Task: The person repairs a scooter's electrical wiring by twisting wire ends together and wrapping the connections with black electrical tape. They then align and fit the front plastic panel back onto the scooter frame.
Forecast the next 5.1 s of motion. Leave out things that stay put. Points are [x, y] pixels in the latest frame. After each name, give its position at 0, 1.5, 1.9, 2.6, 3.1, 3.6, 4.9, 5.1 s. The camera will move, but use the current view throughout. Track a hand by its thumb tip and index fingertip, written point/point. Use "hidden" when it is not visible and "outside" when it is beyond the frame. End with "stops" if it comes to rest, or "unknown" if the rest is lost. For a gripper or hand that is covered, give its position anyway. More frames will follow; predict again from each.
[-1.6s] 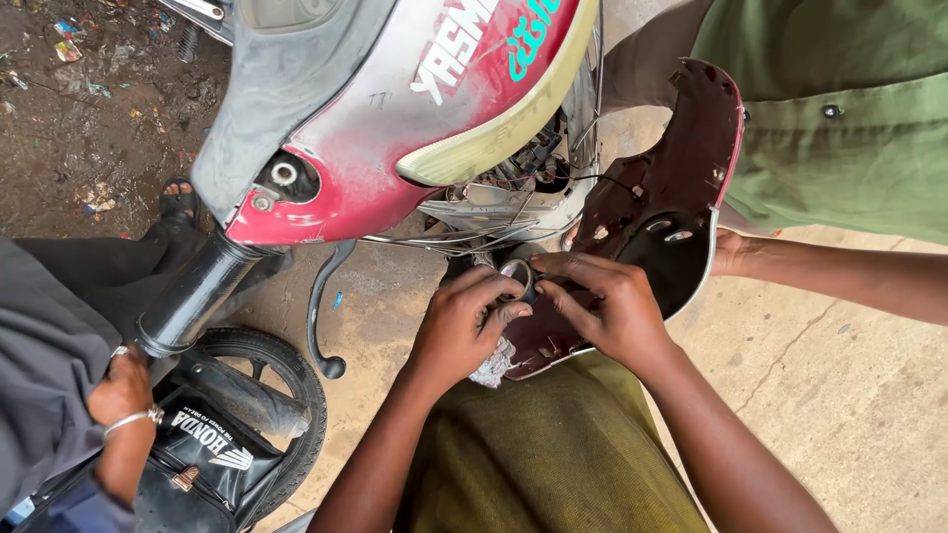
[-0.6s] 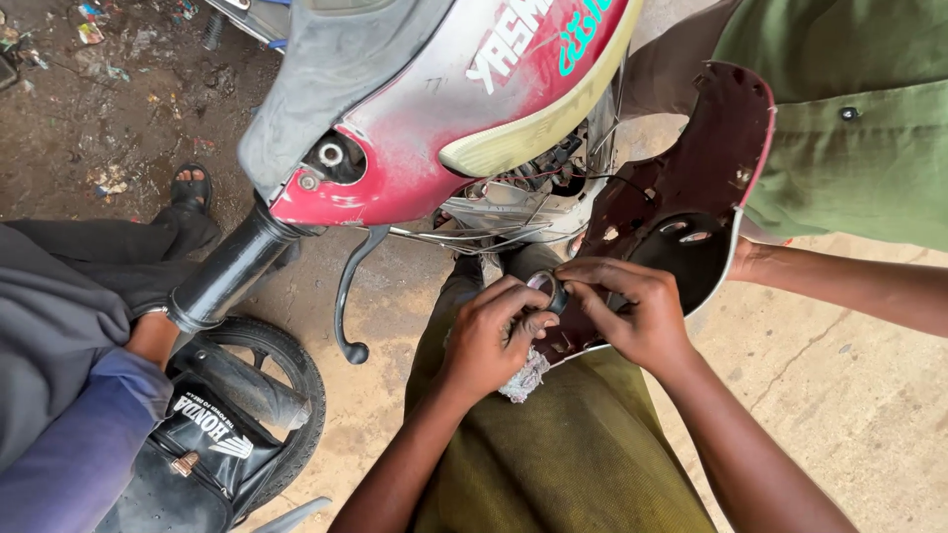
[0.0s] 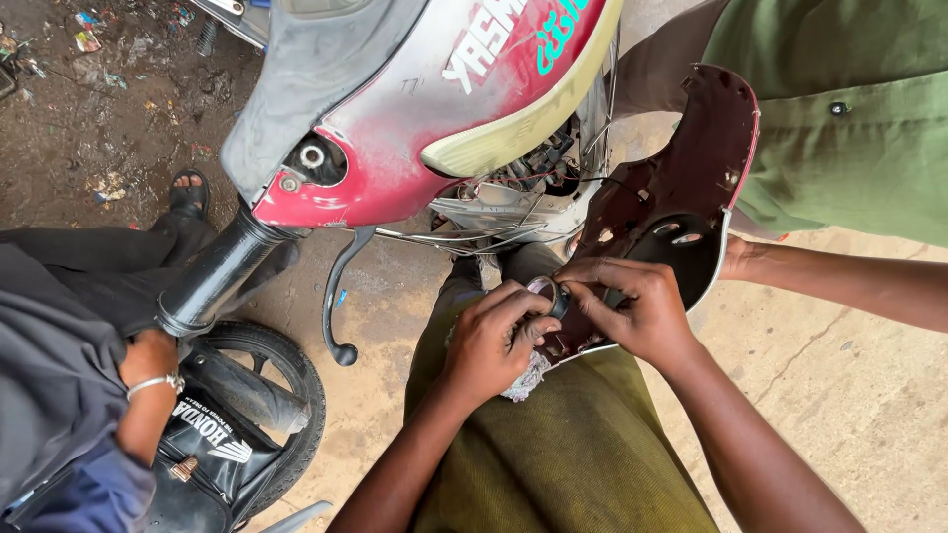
black electrical tape roll: [545, 295] [540, 292] [544, 294] [530, 269] [529, 284] [519, 294] [571, 255] [588, 252]
grey cotton rag: [526, 378] [518, 373] [510, 377] [512, 366] [495, 352] [500, 346] [533, 285] [514, 238]
left hand: [547, 322]/[542, 310] [542, 326]/[542, 308] [528, 326]/[537, 310] [528, 301]/[528, 282] [523, 293]/[521, 266] [513, 279]/[504, 273] [551, 222]/[553, 227] [528, 191]/[534, 179]
right hand: [574, 292]/[564, 274] [570, 306]/[576, 288] [577, 307]/[584, 291] [542, 300]/[541, 282] [535, 317]/[541, 299] [536, 319]/[541, 305] [570, 277]/[583, 260] [593, 267]/[600, 255]

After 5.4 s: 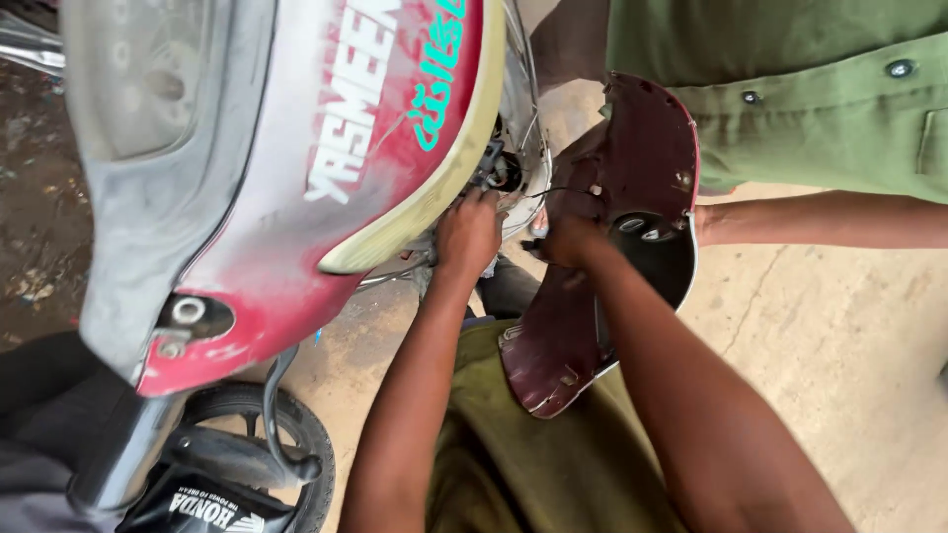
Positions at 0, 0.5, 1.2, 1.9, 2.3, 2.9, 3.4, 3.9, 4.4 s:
black electrical tape roll: [539, 246] [530, 211] [518, 218] [522, 219] [520, 219] [519, 217] [518, 218] [523, 209] [517, 186]
grey cotton rag: [487, 266] [507, 249] [496, 253] [498, 250] [493, 250] [492, 251] [495, 249] [488, 253] [503, 259]
left hand: [496, 213]/[496, 196] [517, 203]/[511, 194] [506, 202]/[500, 200] [510, 200]/[509, 196] [506, 202]/[501, 199] [509, 205]/[509, 200] [510, 204]/[510, 195] [494, 209]/[507, 195] [506, 213]/[504, 207]
right hand: [543, 253]/[555, 255] [522, 225]/[525, 223] [520, 231]/[521, 228] [520, 227]/[522, 230] [519, 231]/[521, 229] [518, 230]/[521, 228] [520, 228]/[521, 226] [541, 208]/[534, 210] [532, 180]/[521, 181]

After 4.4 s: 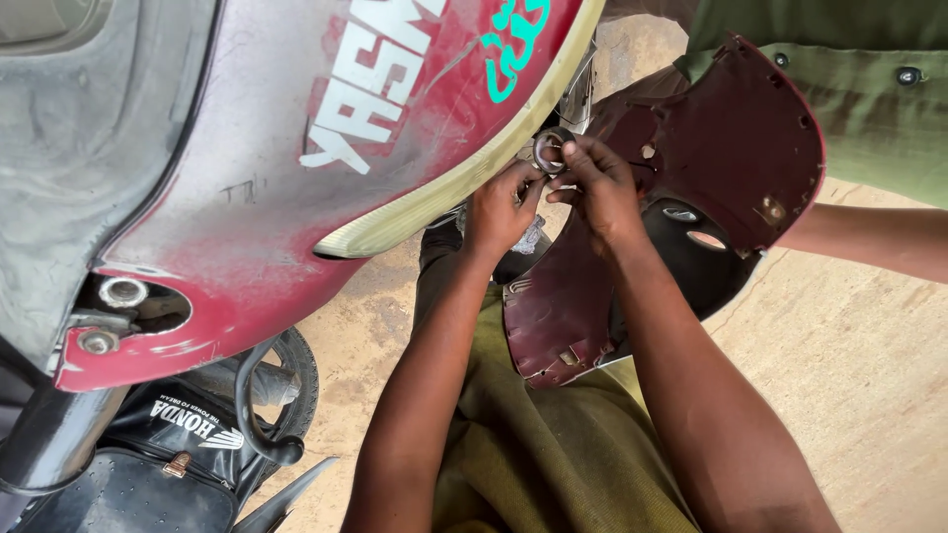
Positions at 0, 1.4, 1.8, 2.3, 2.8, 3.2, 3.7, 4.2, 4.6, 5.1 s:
black electrical tape roll: [554, 151] [549, 198] [546, 148] [540, 194] [564, 205] [546, 211] [525, 159] [574, 196] [552, 212] [551, 171]
grey cotton rag: [529, 235] [522, 241] [525, 243] [519, 242] [524, 236] [508, 250] [510, 263] [516, 258] stops
left hand: [538, 183]/[536, 176] [536, 181]/[526, 175] [533, 182]/[529, 174] [534, 180]/[526, 170] [545, 191]/[548, 174] [528, 192]/[525, 179] [534, 201]/[518, 183] [521, 185]/[524, 169] [526, 193]/[525, 170] [530, 190]/[522, 152]
right hand: [573, 146]/[559, 145] [559, 214]/[552, 210] [561, 161]/[546, 148] [566, 164]/[570, 161] [544, 214]/[553, 210] [545, 238]/[554, 214] [534, 167]/[534, 144] [565, 195]/[571, 181] [551, 234]/[557, 211] [560, 182]/[557, 155]

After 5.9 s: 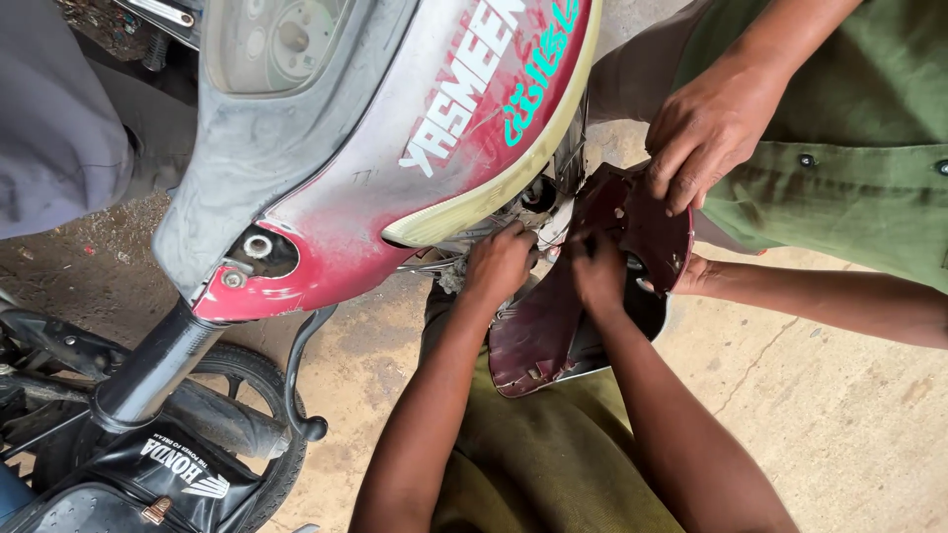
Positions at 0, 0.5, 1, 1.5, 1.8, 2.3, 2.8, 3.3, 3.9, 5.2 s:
black electrical tape roll: [530, 256] [540, 265] [546, 278] [548, 275] [554, 268] [549, 298] [565, 280] [563, 284] [583, 271] hidden
grey cotton rag: hidden hidden [510, 290] [513, 281] [516, 290] [484, 321] hidden hidden hidden hidden
left hand: [533, 252]/[532, 244] [523, 255]/[525, 235] [525, 257]/[527, 249] [536, 259]/[526, 247] [547, 242]/[535, 238] [529, 259]/[533, 253] [546, 255]/[549, 234] [550, 233]/[549, 236] [537, 250]/[543, 242] [543, 258]/[537, 245]
right hand: [575, 245]/[575, 237] [533, 279]/[535, 264] [536, 272]/[544, 263] [531, 283]/[537, 256] [540, 281]/[545, 255] [528, 334]/[522, 291] [553, 302]/[565, 266] [545, 303]/[560, 268] [562, 277]/[583, 253] [550, 226]/[548, 233]

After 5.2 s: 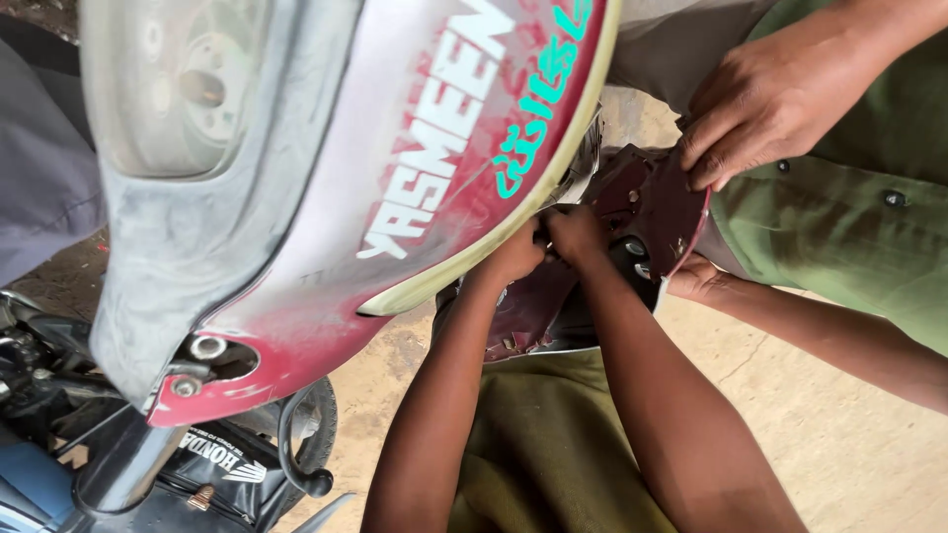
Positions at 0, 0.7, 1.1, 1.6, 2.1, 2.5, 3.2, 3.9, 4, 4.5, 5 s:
black electrical tape roll: hidden [567, 241] [587, 231] [573, 196] [596, 199] [595, 201] [594, 211] [594, 213] [592, 214] [580, 227] [582, 228]
grey cotton rag: hidden [527, 261] [518, 260] [528, 262] [544, 251] [545, 255] [533, 270] stops
thin black electrical wire: hidden [602, 209] [590, 198] [577, 196] [564, 193] [566, 187] [564, 200] stops
left hand: [540, 242]/[533, 228] [572, 199]/[585, 194] [560, 181]/[568, 186] [551, 182]/[555, 182] [556, 177]/[553, 167] [556, 183]/[552, 181] [558, 195]/[557, 195] [556, 191]/[553, 198] [556, 192]/[551, 200] [555, 193]/[549, 199] [553, 202]/[551, 203]
right hand: [547, 208]/[545, 214] [552, 234]/[549, 238] [566, 227]/[561, 223] [576, 168]/[577, 160] [572, 186]/[568, 183] [566, 190]/[567, 188] [566, 203]/[570, 199] [572, 206]/[577, 200] [571, 208]/[578, 202] [574, 221]/[561, 185] [574, 219]/[562, 198]

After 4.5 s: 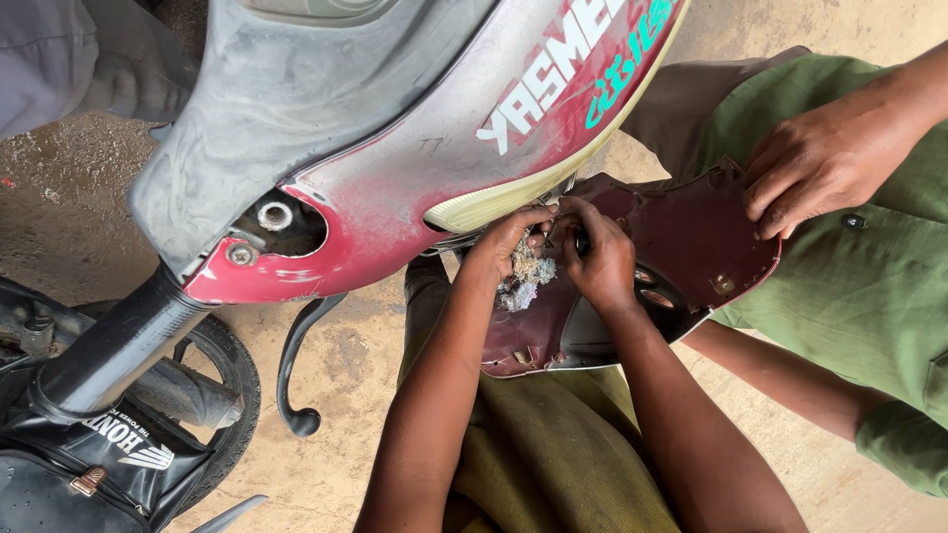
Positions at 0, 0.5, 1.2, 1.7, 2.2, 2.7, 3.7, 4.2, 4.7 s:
black electrical tape roll: [579, 240] [580, 242] [576, 257] [575, 245] [578, 240] [570, 237] [564, 249] stops
grey cotton rag: [524, 277] [518, 278] [504, 278] [493, 282] [487, 273] stops
thin black electrical wire: [558, 216] [557, 219] [555, 220] [547, 220] [545, 204] [545, 213] [535, 218] [544, 207] [529, 204]
left hand: [555, 209]/[548, 215] [550, 218]/[547, 219] [546, 219]/[547, 219] [540, 222]/[539, 225] [528, 211]/[529, 216] [538, 219]/[536, 215] [526, 223]/[522, 230] [540, 221]/[541, 217] [526, 210]/[525, 218]
right hand: [572, 235]/[568, 199] [573, 233]/[566, 212] [570, 224]/[558, 222] [556, 233]/[559, 218] [565, 232]/[559, 198] [554, 225]/[559, 214] [551, 242]/[540, 219] [556, 205]/[555, 231] [557, 241]/[540, 200]

